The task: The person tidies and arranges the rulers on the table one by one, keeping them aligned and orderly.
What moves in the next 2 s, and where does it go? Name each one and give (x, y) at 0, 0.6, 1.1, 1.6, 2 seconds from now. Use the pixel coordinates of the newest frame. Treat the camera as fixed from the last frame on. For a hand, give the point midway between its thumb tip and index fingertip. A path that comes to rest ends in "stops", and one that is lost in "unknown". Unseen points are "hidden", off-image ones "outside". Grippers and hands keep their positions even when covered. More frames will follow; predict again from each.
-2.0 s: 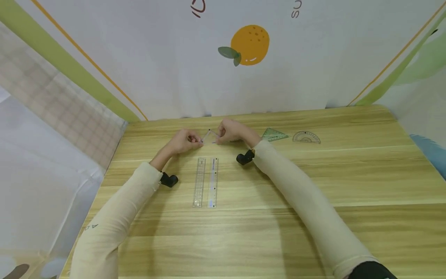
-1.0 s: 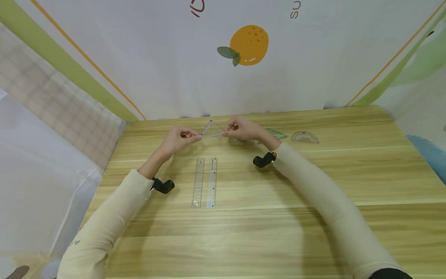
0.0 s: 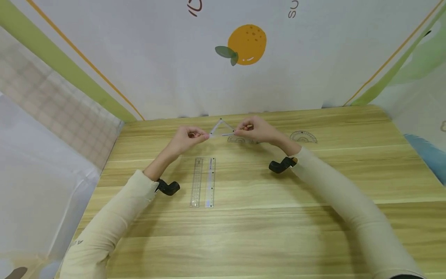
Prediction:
clear triangle ruler: (222, 129) (230, 134) (234, 136) (237, 141) (238, 146)
left hand: (205, 138) (211, 142) (215, 145) (218, 150) (220, 154)
right hand: (233, 135) (242, 140) (246, 142) (249, 146) (250, 151)

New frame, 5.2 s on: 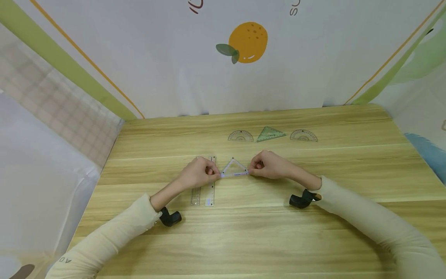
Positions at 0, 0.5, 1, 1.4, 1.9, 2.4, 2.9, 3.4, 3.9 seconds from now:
left hand: (216, 178) (217, 179) (217, 177) (217, 174) (218, 172) (218, 171) (219, 170) (221, 167) (227, 160)
right hand: (248, 174) (248, 175) (248, 173) (249, 171) (249, 170) (250, 170) (253, 169) (256, 167) (259, 161)

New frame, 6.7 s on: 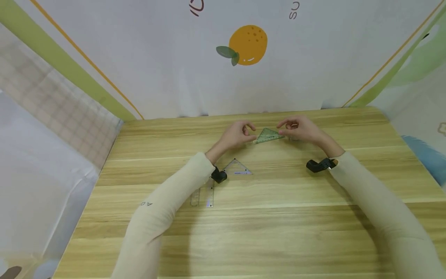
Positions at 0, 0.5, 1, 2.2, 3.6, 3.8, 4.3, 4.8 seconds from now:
right hand: (275, 130) (277, 129) (275, 128) (273, 129) (267, 131) stops

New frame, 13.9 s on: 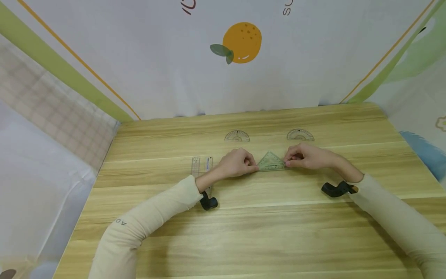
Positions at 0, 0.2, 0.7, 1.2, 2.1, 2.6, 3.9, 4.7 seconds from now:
left hand: (254, 170) (254, 170) (255, 170) (256, 170) (254, 168) (253, 163) (230, 152) (220, 144)
right hand: (284, 166) (284, 166) (285, 168) (286, 168) (284, 166) (282, 161) (270, 152) (261, 144)

